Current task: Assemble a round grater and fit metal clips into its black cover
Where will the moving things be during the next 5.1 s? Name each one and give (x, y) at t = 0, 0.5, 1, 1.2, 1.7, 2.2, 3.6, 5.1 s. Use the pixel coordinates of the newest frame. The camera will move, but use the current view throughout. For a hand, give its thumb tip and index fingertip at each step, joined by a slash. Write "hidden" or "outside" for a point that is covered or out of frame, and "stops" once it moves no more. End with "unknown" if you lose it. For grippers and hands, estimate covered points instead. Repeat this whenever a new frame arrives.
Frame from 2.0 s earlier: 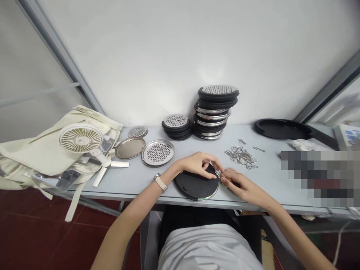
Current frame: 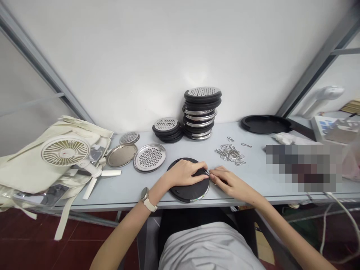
right hand: (210, 176)/(216, 186) (211, 176)/(216, 186) (211, 178)/(219, 187) (212, 178)/(218, 188) (210, 176)/(210, 184) stops

